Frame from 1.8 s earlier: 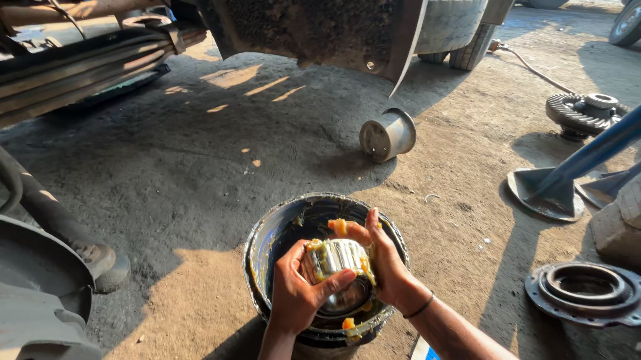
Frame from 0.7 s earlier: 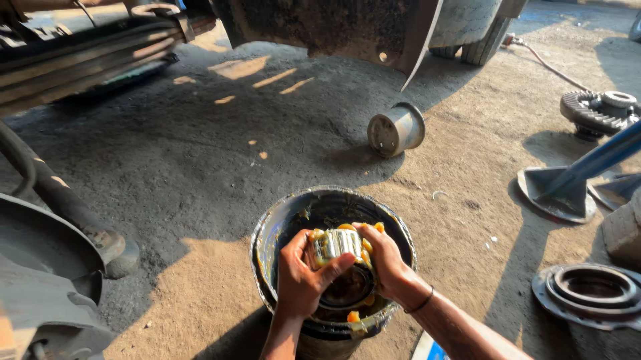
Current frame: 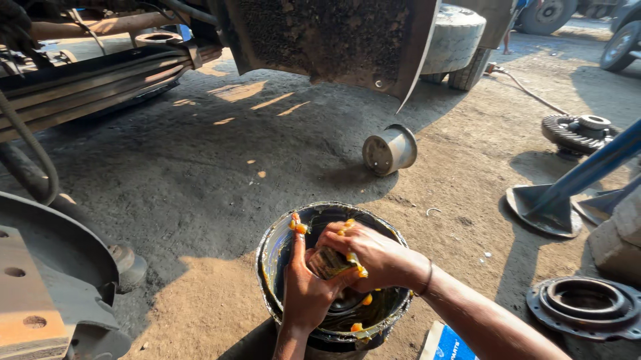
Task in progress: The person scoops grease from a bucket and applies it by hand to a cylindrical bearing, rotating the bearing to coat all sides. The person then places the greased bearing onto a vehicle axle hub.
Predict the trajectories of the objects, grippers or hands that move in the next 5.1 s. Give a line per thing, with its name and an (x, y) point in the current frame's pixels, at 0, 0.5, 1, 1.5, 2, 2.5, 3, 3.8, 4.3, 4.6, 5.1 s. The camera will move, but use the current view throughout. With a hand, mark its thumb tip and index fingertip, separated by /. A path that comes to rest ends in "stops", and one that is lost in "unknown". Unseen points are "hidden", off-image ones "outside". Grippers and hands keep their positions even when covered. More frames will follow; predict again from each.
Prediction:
steel roller bearing: (335, 266) (329, 253) (305, 247) (319, 253) (324, 254) (337, 259) (348, 281) (346, 288) (346, 292) (349, 285) (343, 284)
left hand: (361, 271)/(301, 215) (336, 249)/(283, 219) (284, 241)/(275, 224) (307, 245)/(294, 226) (295, 246)/(303, 236) (311, 252)/(316, 242) (348, 262)/(342, 259) (350, 273)/(341, 265) (352, 281)/(341, 268) (357, 292)/(335, 263) (345, 282)/(332, 261)
right hand: (348, 295)/(319, 252) (339, 254)/(331, 253) (365, 243)/(347, 247) (367, 197)/(306, 225) (390, 212)/(363, 227) (363, 239)/(342, 243) (368, 237)/(350, 254) (364, 251)/(349, 263) (366, 249)/(345, 261) (406, 229)/(360, 230) (369, 231)/(358, 244)

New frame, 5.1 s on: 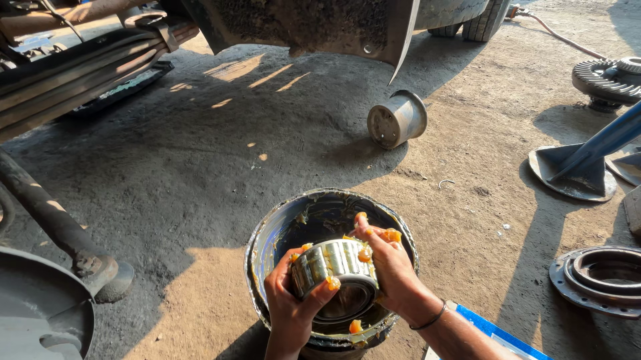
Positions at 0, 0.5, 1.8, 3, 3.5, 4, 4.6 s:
steel roller bearing: (335, 280) (336, 287) (332, 278) (334, 268) (326, 265) (315, 254) (298, 251)
left hand: (334, 282)/(322, 255) (336, 279)/(330, 260) (326, 272)/(318, 251) (309, 256)/(316, 251) (328, 265)/(313, 248) (329, 258)/(313, 246) (266, 243)/(275, 229)
right hand: (364, 219)/(354, 234) (357, 234)/(343, 248) (361, 234)/(351, 236) (365, 219)/(337, 229) (355, 279)/(321, 214) (326, 260)/(325, 248) (350, 225)/(331, 237)

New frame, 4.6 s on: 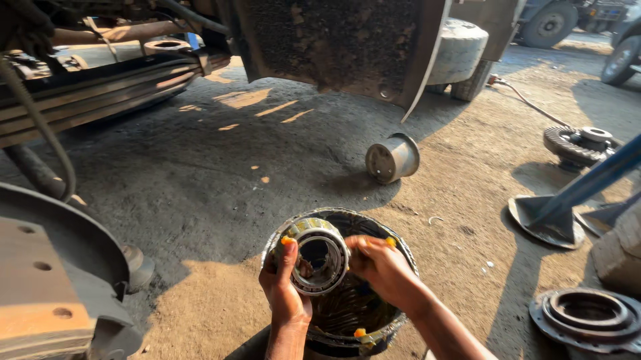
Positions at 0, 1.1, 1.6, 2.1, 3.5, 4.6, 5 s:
steel roller bearing: (314, 257) (332, 263) (343, 271) (350, 278) (342, 289) (339, 283) (335, 277)
left hand: (290, 246)/(294, 237) (304, 247)/(312, 243) (326, 260)/(328, 258) (358, 269)/(348, 258) (345, 275)/(338, 263) (343, 274)/(333, 257) (327, 267)/(318, 249)
right hand: (359, 237)/(341, 248) (362, 235)/(335, 241) (370, 239)/(343, 246) (375, 224)/(346, 244) (359, 250)/(347, 260) (400, 223)/(346, 217) (391, 225)/(351, 236)

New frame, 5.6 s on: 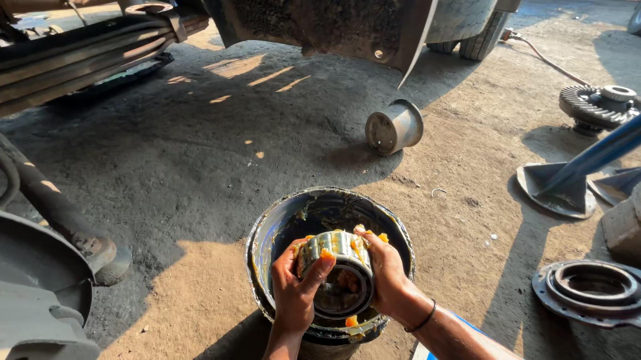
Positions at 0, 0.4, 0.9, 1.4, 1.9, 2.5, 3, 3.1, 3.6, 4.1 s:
steel roller bearing: (337, 273) (338, 268) (333, 260) (316, 242) (302, 239) (302, 240) (316, 247) (319, 246) (335, 263) (337, 268)
left hand: (328, 257)/(325, 245) (334, 259)/(325, 241) (359, 265)/(340, 239) (311, 232)/(299, 223) (273, 230)/(282, 216) (267, 228)/(282, 232) (286, 238)/(297, 223) (283, 234)/(297, 221) (337, 244)/(326, 236) (346, 252)/(330, 238)
right hand: (363, 229)/(337, 242) (380, 209)/(330, 225) (350, 272)/(327, 233) (331, 247)/(324, 244) (359, 179)/(308, 205) (366, 200)/(328, 221) (349, 211)/(322, 224) (349, 209)/(326, 225) (360, 220)/(343, 229) (363, 225)/(339, 236)

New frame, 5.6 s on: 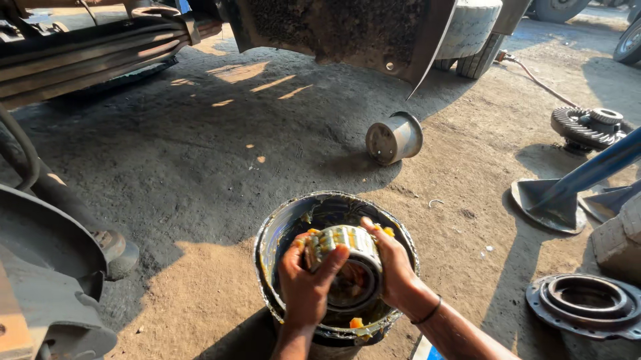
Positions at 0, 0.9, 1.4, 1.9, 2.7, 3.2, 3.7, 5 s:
steel roller bearing: (345, 267) (344, 266) (342, 267) (310, 252) (275, 260) (291, 245) (334, 242) (344, 249)
left hand: (342, 248)/(331, 238) (336, 253)/(327, 236) (342, 255)/(330, 239) (280, 243)/(289, 233) (243, 254)/(260, 242) (255, 234)/(270, 230) (298, 227)/(307, 220) (335, 238)/(327, 231)
right hand: (375, 220)/(348, 236) (370, 219)/(355, 230) (371, 226)/(347, 232) (345, 236)/(341, 227) (334, 288)/(331, 280) (358, 225)/(345, 231) (386, 213)/(358, 225) (375, 209)/(340, 214)

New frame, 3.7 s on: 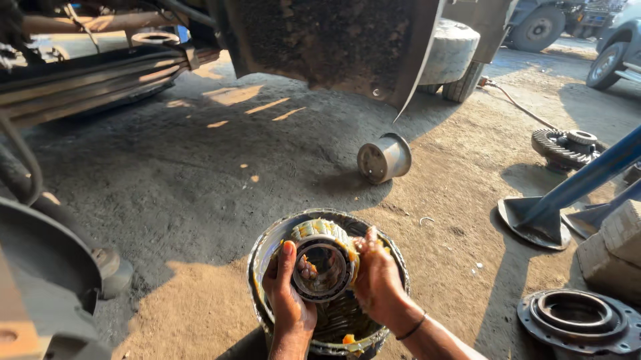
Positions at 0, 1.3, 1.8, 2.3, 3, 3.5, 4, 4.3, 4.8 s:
steel roller bearing: (322, 261) (331, 267) (324, 263) (318, 263) (334, 264) (313, 257) (321, 261) (330, 264) (330, 283)
left hand: (286, 246)/(296, 240) (323, 257)/(315, 250) (308, 263)/(296, 246) (301, 255)/(300, 244) (314, 258)/(312, 245) (291, 260)/(294, 249) (294, 257)/(300, 249) (317, 251)/(313, 252) (323, 256)/(321, 261)
right hand: (371, 232)/(345, 244) (361, 228)/(328, 233) (379, 222)/(355, 228) (347, 228)/(330, 239) (381, 213)/(330, 230) (359, 249)/(324, 259) (347, 237)/(326, 242) (352, 239)/(331, 243) (355, 250)/(328, 259)

